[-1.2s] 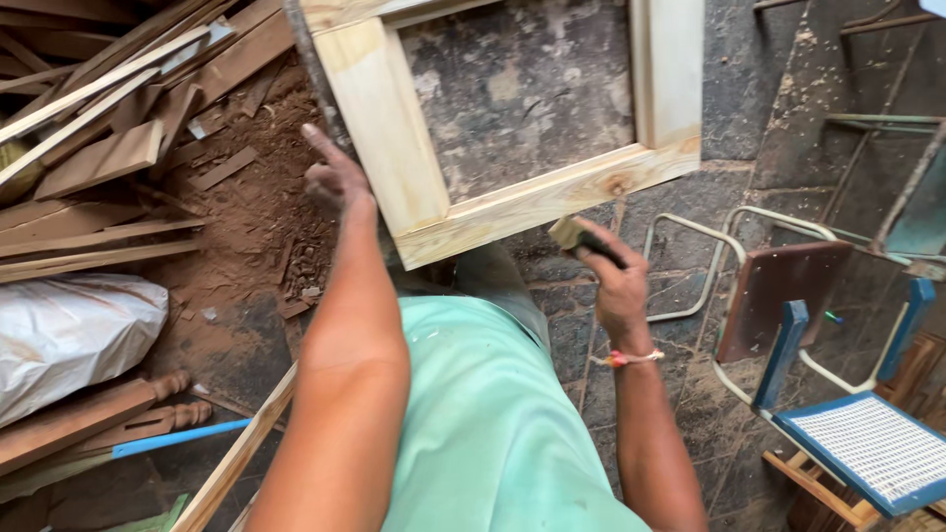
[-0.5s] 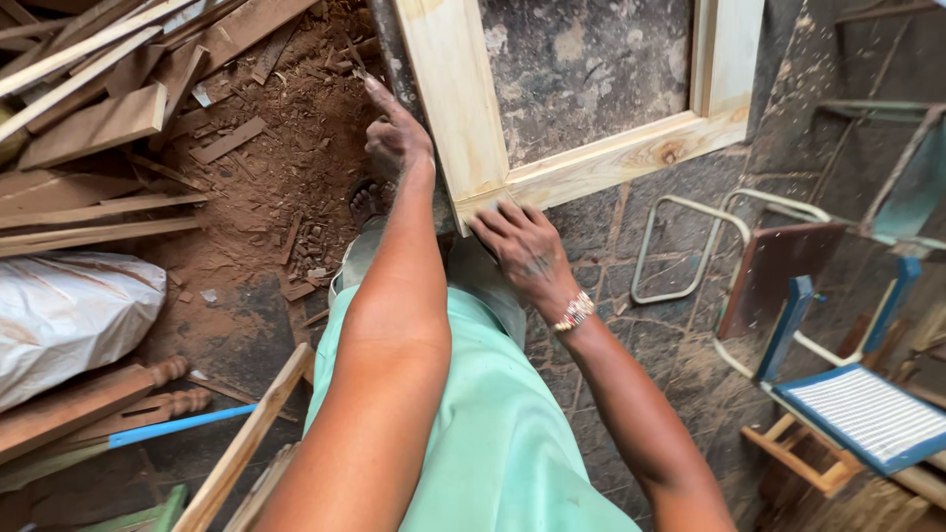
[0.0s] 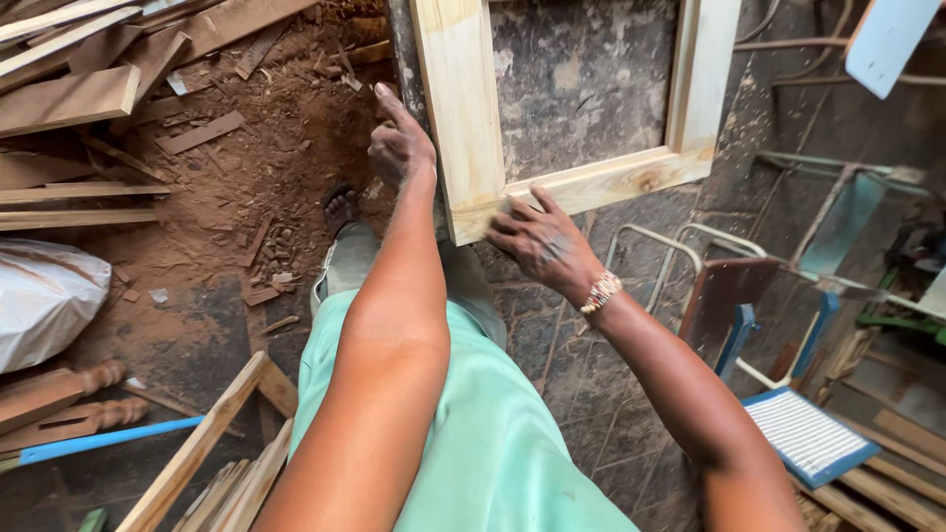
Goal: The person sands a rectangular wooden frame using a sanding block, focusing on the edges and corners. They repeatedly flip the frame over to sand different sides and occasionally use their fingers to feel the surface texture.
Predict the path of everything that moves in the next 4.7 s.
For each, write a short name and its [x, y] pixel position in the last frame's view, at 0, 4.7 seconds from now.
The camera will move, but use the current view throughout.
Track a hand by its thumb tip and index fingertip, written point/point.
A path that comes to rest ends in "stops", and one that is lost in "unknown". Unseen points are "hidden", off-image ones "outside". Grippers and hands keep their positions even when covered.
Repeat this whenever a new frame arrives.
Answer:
black putty scraper with beige filler: [500, 231] [574, 90]
right hand: [505, 247]/[487, 231] [528, 207]/[505, 199]

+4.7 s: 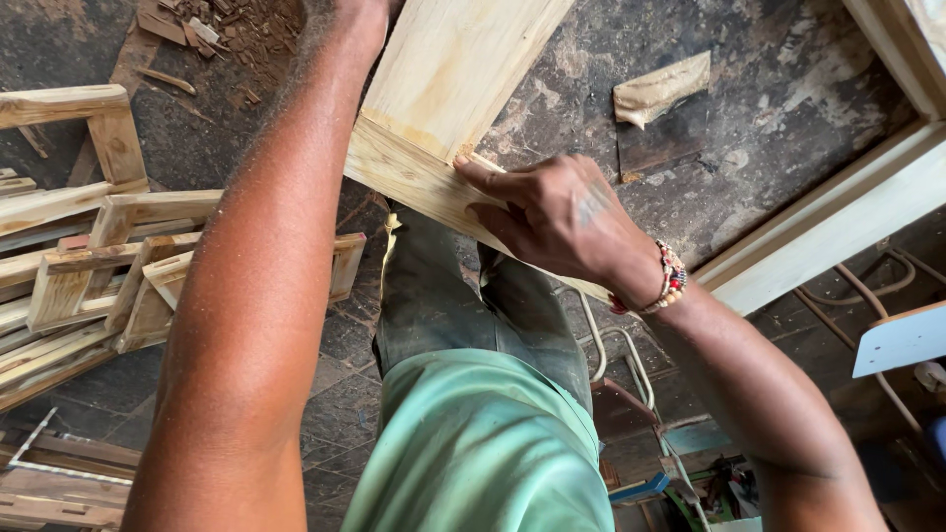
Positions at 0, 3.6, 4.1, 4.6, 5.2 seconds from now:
right hand: [479, 208]/[464, 172] [517, 206]/[455, 161] outside [691, 156]/[729, 91] [663, 182]/[659, 124]

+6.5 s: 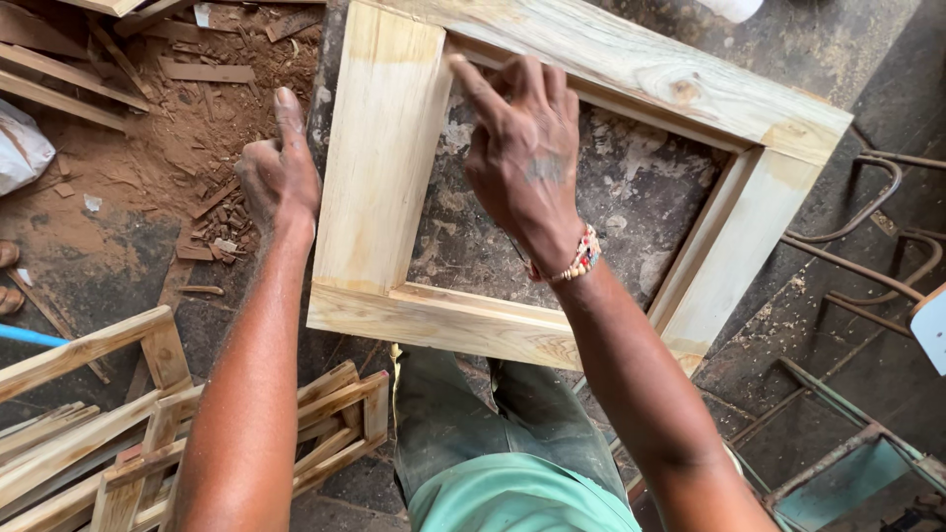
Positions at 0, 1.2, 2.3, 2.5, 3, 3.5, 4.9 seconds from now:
black putty scraper with beige filler: [532, 221] [532, 221] [532, 221] [532, 221] [532, 221] [556, 209] [421, 46]
left hand: [280, 98]/[293, 171] [284, 99]/[300, 173] [284, 101]/[303, 176] [283, 95]/[303, 172] [286, 102]/[297, 173] [285, 102]/[291, 169] [311, 105]/[331, 178]
right hand: [499, 117]/[461, 60] [459, 103]/[471, 33] [508, 84]/[458, 22] [507, 65]/outside [536, 261]/[587, 203] [564, 231]/[585, 221] [450, 26]/[405, 18]

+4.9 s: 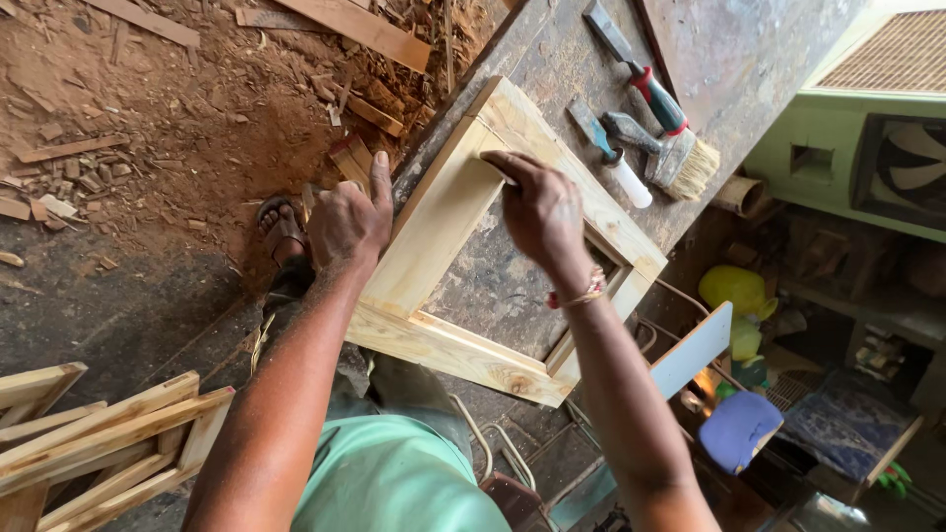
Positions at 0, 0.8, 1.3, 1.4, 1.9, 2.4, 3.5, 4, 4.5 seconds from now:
black putty scraper with beige filler: [503, 170] [536, 183] [531, 216] [524, 212] [512, 207] [536, 216] [637, 296] [652, 289] [648, 292]
left hand: [379, 160]/[365, 216] [378, 162]/[365, 219] [366, 162]/[341, 212] [365, 160]/[336, 206] [350, 162]/[328, 214] [348, 161]/[325, 206] [336, 142]/[300, 164] [354, 155]/[332, 154] [357, 151]/[334, 140]
right hand: [522, 165]/[493, 146] [528, 192]/[513, 182] [527, 209]/[518, 209] [517, 203]/[512, 206] [502, 201]/[500, 204] [532, 214]/[521, 211] [635, 302]/[632, 286] [641, 286]/[632, 275] [634, 290]/[626, 281]

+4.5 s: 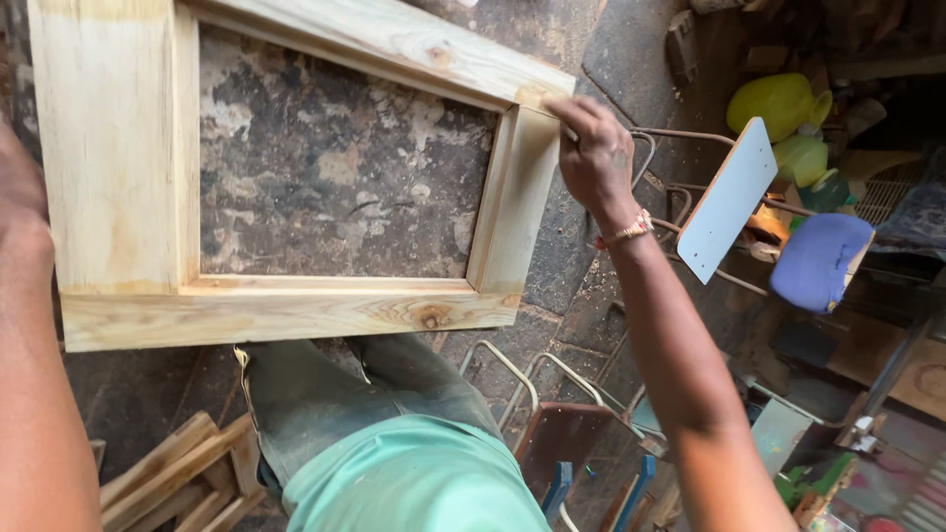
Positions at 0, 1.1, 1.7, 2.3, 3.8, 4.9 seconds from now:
black putty scraper with beige filler: [562, 114] [481, 355] [349, 329] [322, 328] outside outside
left hand: outside/[17, 89] outside/[18, 138] [323, 369]/[327, 355] [267, 361]/[285, 332] outside outside
right hand: [554, 125]/[538, 116] [494, 351]/[500, 327] [366, 355]/[403, 324] [383, 405]/[387, 373] [446, 151]/[486, 123] [508, 166]/[488, 115]

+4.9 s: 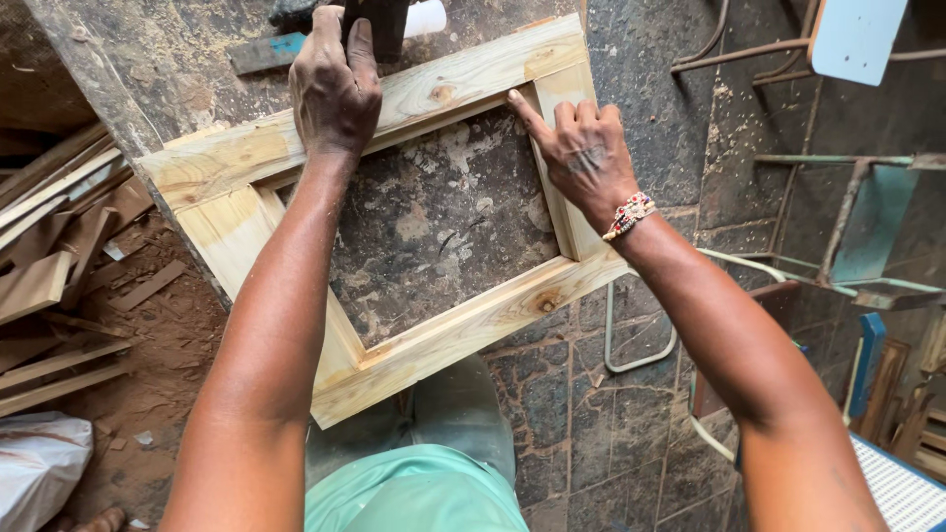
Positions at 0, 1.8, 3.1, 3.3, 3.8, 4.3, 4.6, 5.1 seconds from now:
black putty scraper with beige filler: [377, 21] hidden hidden [346, 28] outside [340, 14] [327, 17] [328, 10]
right hand: [560, 125]/[519, 90] [593, 305]/[575, 261] [508, 280]/[577, 254] [507, 255]/[563, 268] [509, 275]/[572, 264] [547, 302]/[566, 260] [579, 284]/[565, 255] [502, 287]/[567, 269]

